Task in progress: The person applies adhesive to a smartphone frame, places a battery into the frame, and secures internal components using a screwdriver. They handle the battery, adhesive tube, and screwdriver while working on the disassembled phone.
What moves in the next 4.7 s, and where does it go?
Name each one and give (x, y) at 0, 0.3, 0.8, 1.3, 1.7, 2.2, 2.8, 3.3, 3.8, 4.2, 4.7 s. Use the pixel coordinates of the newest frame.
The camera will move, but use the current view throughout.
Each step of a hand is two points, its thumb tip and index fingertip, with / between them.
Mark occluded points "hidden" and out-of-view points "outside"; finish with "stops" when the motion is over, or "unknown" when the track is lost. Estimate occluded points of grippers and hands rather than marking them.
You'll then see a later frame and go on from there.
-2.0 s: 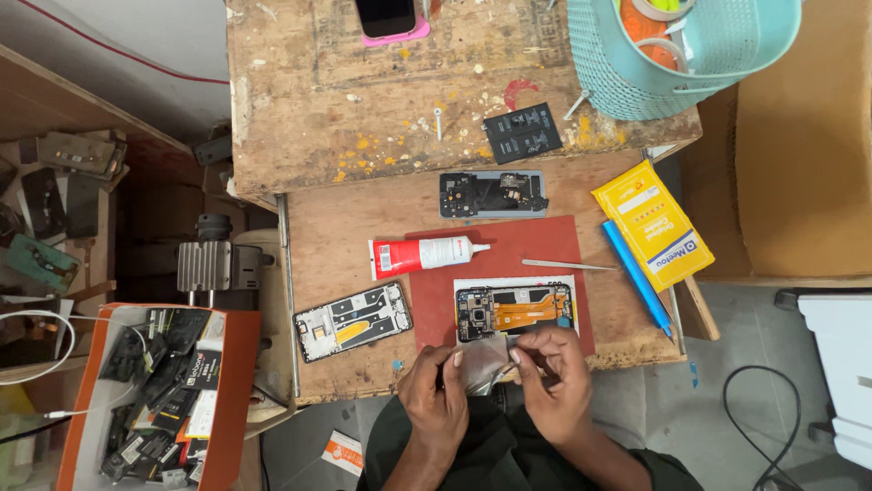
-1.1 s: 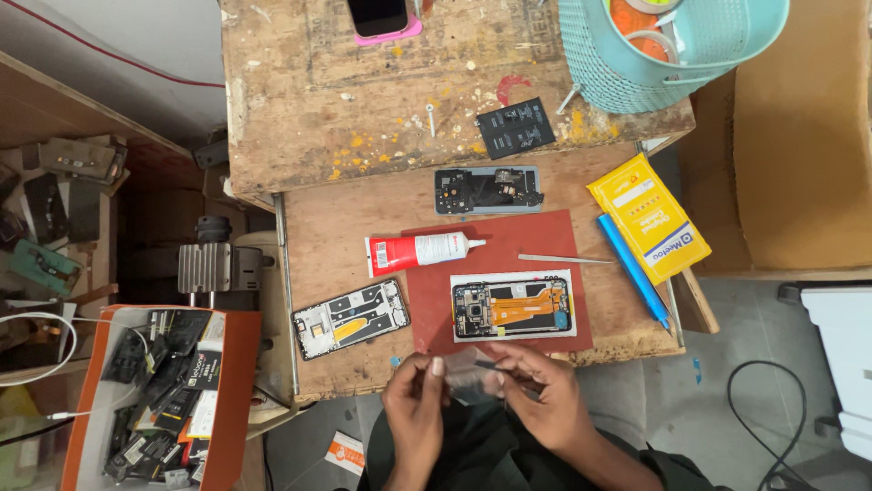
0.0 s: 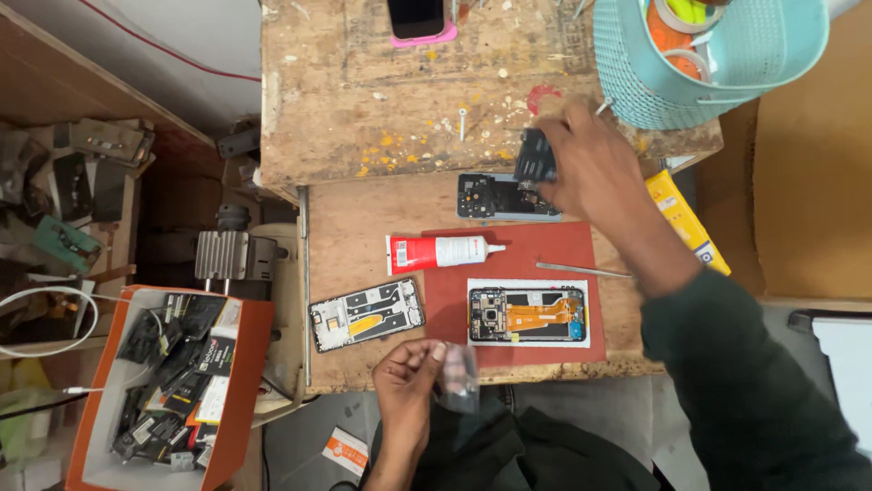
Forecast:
black phone battery: (534, 157) (570, 312) (554, 376) (561, 427) (553, 424) (540, 429) (549, 371) (532, 403) (537, 404) (545, 405) (553, 380)
clear plastic film: (458, 376) (471, 355) (490, 373) (494, 400) (502, 375) (496, 355) (505, 359) (502, 342) (493, 341) (505, 344) (509, 341)
left hand: (441, 348)/(443, 342) (446, 337)/(451, 333) (472, 345)/(476, 342) (500, 358)/(507, 364) (489, 400)/(491, 348) (479, 347)/(476, 331) (498, 351)/(468, 304) (502, 352)/(478, 299) (506, 357)/(498, 314) (487, 350)/(486, 316) (488, 350)/(484, 319)
right hand: (547, 193)/(547, 130) (570, 315)/(567, 281) (566, 355)/(553, 338) (525, 408)/(512, 381) (529, 398)/(532, 391) (521, 407)/(518, 396) (545, 375)/(543, 349) (524, 404)/(514, 359) (531, 409)/(520, 359) (538, 407)/(532, 353) (546, 379)/(550, 328)

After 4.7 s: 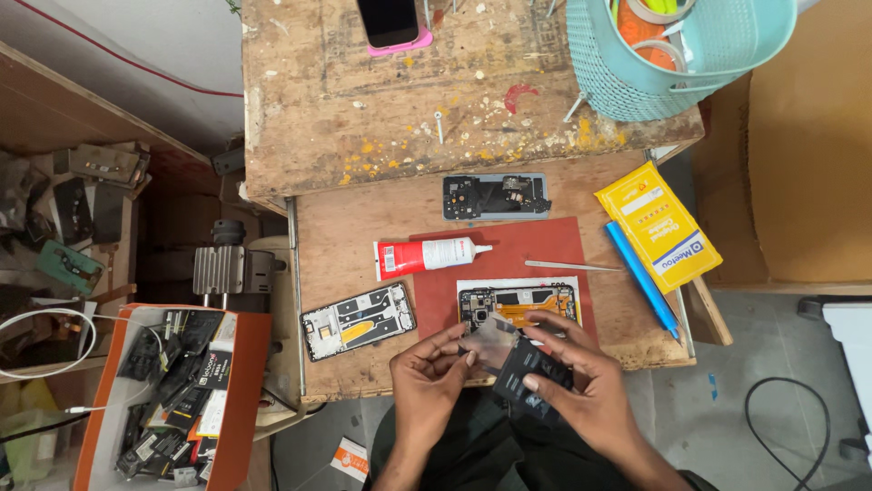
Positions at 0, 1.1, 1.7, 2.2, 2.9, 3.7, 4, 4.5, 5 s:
black phone battery: (533, 381) (516, 347) (518, 346) (521, 375) (508, 356) (501, 350) (503, 348) (510, 345) (520, 352)
clear plastic film: (490, 345) (492, 352) (511, 370) (527, 386) (508, 356) (501, 349) (503, 345) (514, 348) (523, 353)
left hand: (471, 355)/(466, 324) (485, 355)/(495, 338) (503, 369)/(502, 344) (507, 368)/(495, 330) (480, 358)/(482, 349) (464, 346)/(469, 353) (464, 347)/(476, 355) (481, 361)/(475, 359) (504, 377)/(498, 350)
right hand: (528, 381)/(528, 329) (517, 350)/(527, 311) (519, 348)/(527, 304) (530, 358)/(511, 330) (530, 360)/(525, 327) (540, 367)/(523, 344) (540, 354)/(531, 341) (538, 355)/(550, 334) (525, 358)/(528, 344)

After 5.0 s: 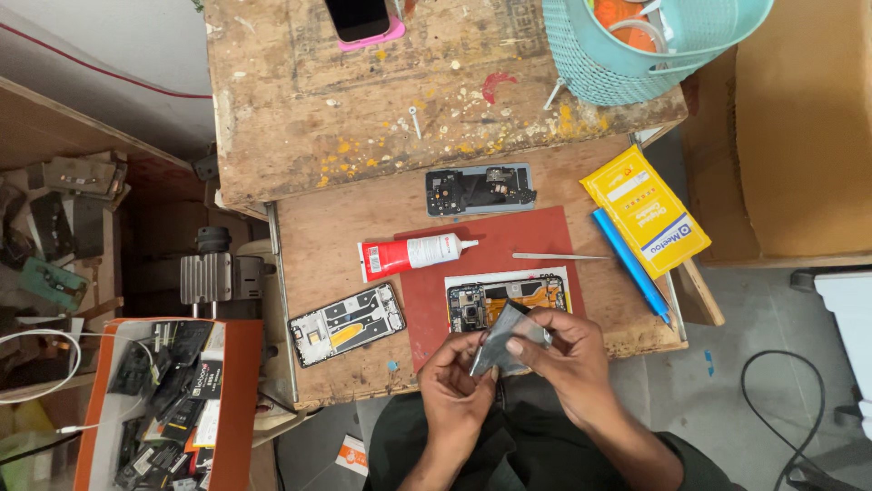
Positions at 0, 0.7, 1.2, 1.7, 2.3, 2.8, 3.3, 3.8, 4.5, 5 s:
black phone battery: (510, 341) (516, 355) (518, 354) (521, 351) (518, 347) (502, 342) (492, 338) (490, 337) (491, 337) (473, 331)
clear plastic film: (512, 342) (516, 359) (515, 360) (521, 357) (521, 349) (510, 346) (506, 351) (494, 340) (495, 340) (480, 334)
left hand: (495, 367)/(488, 340) (518, 369)/(497, 336) (519, 377)/(504, 325) (524, 380)/(508, 326) (505, 361)/(508, 334) (493, 352)/(488, 327) (482, 349)/(474, 326) (472, 345)/(464, 320) (470, 344)/(464, 329) (466, 342)/(450, 319)
right hand: (514, 347)/(517, 332) (506, 351)/(504, 339) (512, 349)/(511, 338) (522, 330)/(521, 319) (517, 335)/(524, 299) (512, 351)/(518, 308) (514, 345)/(508, 340) (518, 353)/(525, 347) (518, 343)/(527, 343) (511, 360)/(517, 334)

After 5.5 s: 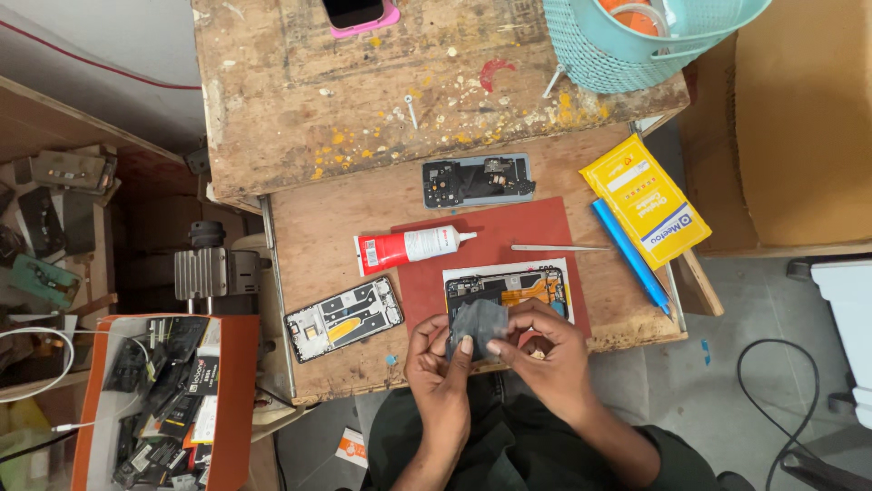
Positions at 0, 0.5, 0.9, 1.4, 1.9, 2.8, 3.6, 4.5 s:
black phone battery: (476, 329) (472, 329) (471, 326) (473, 332) (480, 372) (495, 431) (477, 369) (519, 408)
clear plastic film: (481, 329) (482, 339) (476, 333) (478, 333) (485, 376) (496, 435) (503, 472) (520, 415)
left hand: (469, 340)/(451, 319) (464, 342)/(449, 321) (462, 341)/(446, 320) (468, 345)/(446, 311) (472, 362)/(461, 334) (489, 428)/(475, 396) (465, 379)/(457, 356) (494, 409)/(482, 387)
right hand: (495, 349)/(503, 328) (491, 365)/(489, 337) (496, 358)/(505, 343) (504, 346)/(504, 331) (509, 366)/(504, 347) (521, 435)/(511, 398) (545, 452)/(543, 458) (543, 393)/(550, 366)

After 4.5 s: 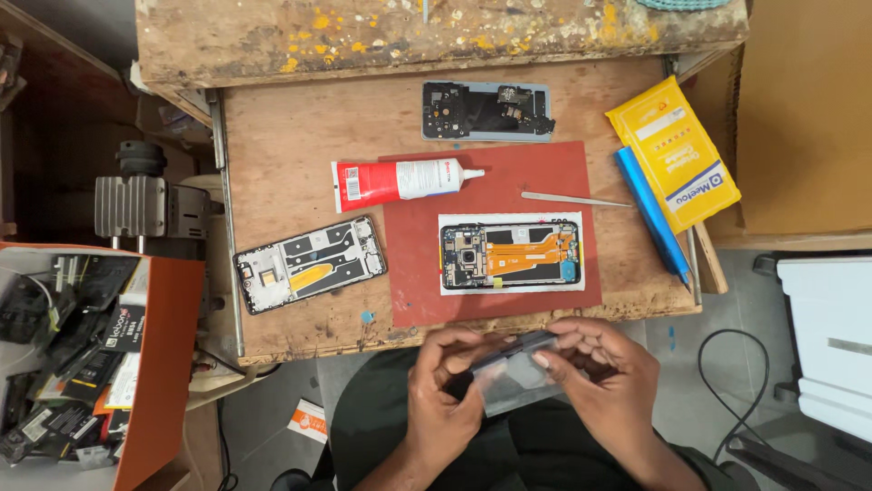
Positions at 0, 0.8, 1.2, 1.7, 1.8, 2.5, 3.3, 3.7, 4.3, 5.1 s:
black phone battery: (516, 371) (522, 370) (521, 374) (524, 381) (521, 384) (516, 371) (512, 367) (497, 353) (505, 351) (505, 359)
clear plastic film: (518, 379) (524, 378) (524, 380) (525, 385) (523, 389) (517, 376) (513, 370) (503, 357) (505, 360) (511, 367)
left hand: (488, 371)/(478, 344) (497, 375)/(494, 365) (493, 380)/(493, 365) (496, 378)/(487, 363) (499, 377)/(487, 363) (495, 362)/(483, 355) (491, 357)/(480, 361) (484, 353)/(466, 345) (498, 363)/(495, 346) (501, 373)/(494, 341)
right hand: (544, 356)/(554, 326) (550, 361)/(557, 332) (551, 360)/(557, 336) (549, 368)/(552, 343) (548, 368)/(552, 345) (538, 365)/(538, 356) (525, 378)/(524, 353) (543, 354)/(534, 332) (522, 371)/(530, 346) (531, 350)/(536, 340)

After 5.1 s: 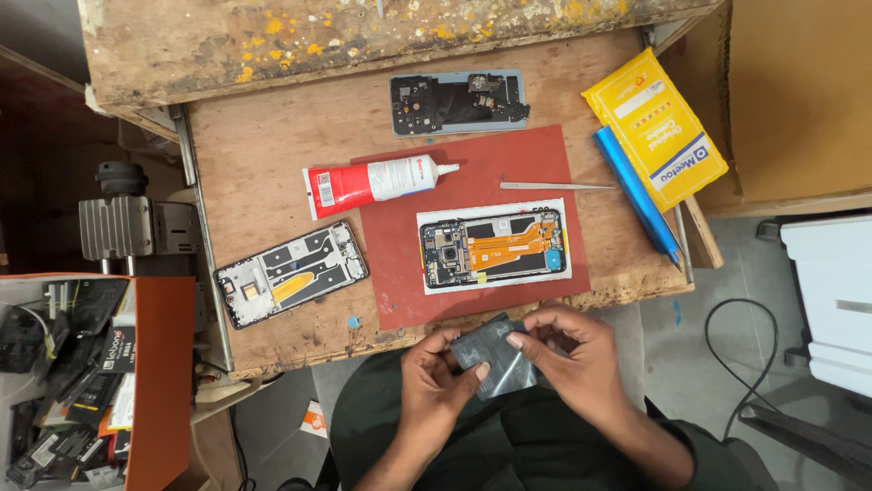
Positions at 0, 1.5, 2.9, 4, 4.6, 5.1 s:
black phone battery: (490, 353) (478, 360) (484, 337) (496, 355) (488, 348) (487, 351)
clear plastic film: (497, 361) (487, 367) (486, 339) (498, 358) (499, 356) (492, 357)
left hand: (487, 368)/(478, 336) (476, 346)/(467, 328) (458, 345)/(448, 342) (488, 360)/(486, 358) (483, 353)/(472, 369) (483, 356)/(470, 338)
right hand: (517, 342)/(521, 331) (510, 359)/(509, 344) (522, 339)/(513, 323) (523, 354)/(516, 342) (518, 358)/(531, 351) (513, 359)/(514, 319)

